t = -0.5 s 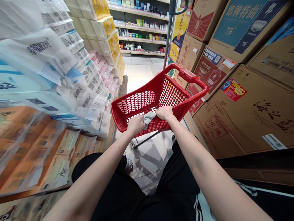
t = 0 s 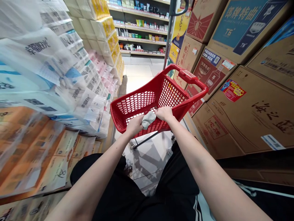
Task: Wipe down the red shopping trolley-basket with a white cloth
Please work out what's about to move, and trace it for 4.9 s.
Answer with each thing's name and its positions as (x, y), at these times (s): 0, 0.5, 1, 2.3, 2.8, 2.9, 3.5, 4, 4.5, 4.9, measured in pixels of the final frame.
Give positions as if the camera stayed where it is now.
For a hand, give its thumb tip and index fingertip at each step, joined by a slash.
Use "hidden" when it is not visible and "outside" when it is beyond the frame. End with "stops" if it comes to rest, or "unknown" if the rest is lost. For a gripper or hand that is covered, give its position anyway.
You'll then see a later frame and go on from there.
white cloth: (148, 119) (152, 122) (151, 123) (154, 119) (140, 126) (140, 126) (142, 125) (139, 128) (139, 129) (143, 127)
left hand: (146, 123)/(148, 118) (145, 122)/(145, 121) (145, 122)/(146, 122) (149, 119)/(149, 119) (134, 127)/(135, 125) (133, 127)/(135, 125) (135, 126)/(137, 125) (133, 129)/(134, 128) (134, 131)/(133, 130) (136, 130)/(136, 128)

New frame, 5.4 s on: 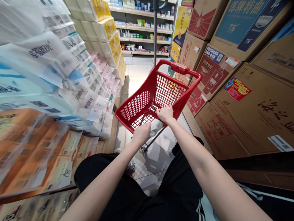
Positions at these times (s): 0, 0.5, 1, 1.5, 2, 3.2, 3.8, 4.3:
white cloth: (151, 131) (148, 136) (153, 129) (154, 137) (152, 135) (143, 136) (145, 137) (135, 136)
left hand: (148, 130)/(149, 129) (142, 139)/(146, 131) (150, 131)/(149, 131) (148, 139)/(151, 135) (146, 136)/(147, 134) (138, 136)/(142, 132) (140, 137)/(145, 133) (129, 134)/(136, 126)
right hand: (157, 109)/(160, 112) (157, 111)/(161, 114) (158, 111)/(162, 114) (160, 110)/(164, 113) (160, 110)/(163, 114) (153, 114)/(156, 117) stops

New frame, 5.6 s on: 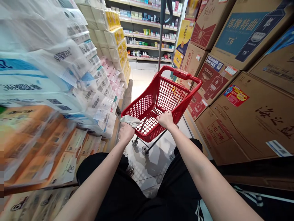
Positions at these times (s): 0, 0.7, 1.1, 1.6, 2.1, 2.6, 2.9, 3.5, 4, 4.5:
white cloth: hidden (130, 121) (133, 123) (141, 127) (144, 131) (145, 130) (145, 130) (138, 127) (146, 128) (152, 126)
right hand: (158, 116)/(161, 119) (158, 115)/(160, 118) (159, 115)/(162, 118) (160, 115)/(162, 118) (160, 115)/(162, 118) (161, 115)/(163, 117) (161, 115)/(162, 117) (159, 115)/(161, 118) (152, 123)/(155, 125) (157, 121)/(158, 124)

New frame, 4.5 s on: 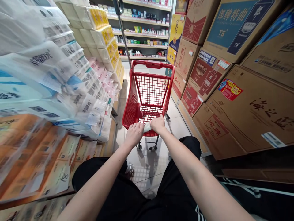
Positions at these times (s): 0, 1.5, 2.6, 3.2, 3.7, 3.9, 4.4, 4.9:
right hand: (152, 122)/(153, 124) (152, 122)/(154, 125) (152, 121)/(155, 125) (153, 122)/(155, 125) (152, 121)/(155, 125) (152, 120)/(155, 125) (156, 121)/(159, 125) (159, 121)/(161, 125)

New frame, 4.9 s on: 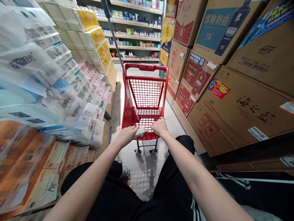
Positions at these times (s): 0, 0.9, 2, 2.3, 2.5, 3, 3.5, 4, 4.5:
white cloth: (141, 131) (133, 129) (134, 130) (132, 129) (133, 129) (134, 130) (138, 130) (140, 130) (136, 131)
left hand: (137, 134)/(138, 131) (127, 132)/(132, 129) (127, 133)/(133, 127) (128, 136)/(133, 126) (126, 134)/(132, 128) (128, 132)/(132, 129) (132, 131)/(135, 128) (134, 131)/(136, 129) (130, 132)/(135, 128)

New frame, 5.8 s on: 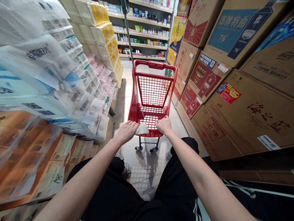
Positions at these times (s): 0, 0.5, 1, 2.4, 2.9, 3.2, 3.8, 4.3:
white cloth: (142, 129) (148, 130) (146, 127) (149, 129) (144, 128) (149, 129) (151, 131) (151, 131)
left hand: (135, 129)/(138, 128) (148, 135)/(145, 129) (146, 128)/(150, 122) (149, 131)/(151, 127) (144, 129)/(145, 127) (151, 126)/(147, 127) (152, 132)/(152, 129) (152, 131)/(151, 131)
right hand: (156, 120)/(159, 124) (153, 120)/(157, 126) (153, 121)/(157, 126) (157, 122)/(160, 127) (156, 122)/(159, 127) (158, 123)/(161, 128) (160, 123)/(163, 128) (161, 123)/(164, 128)

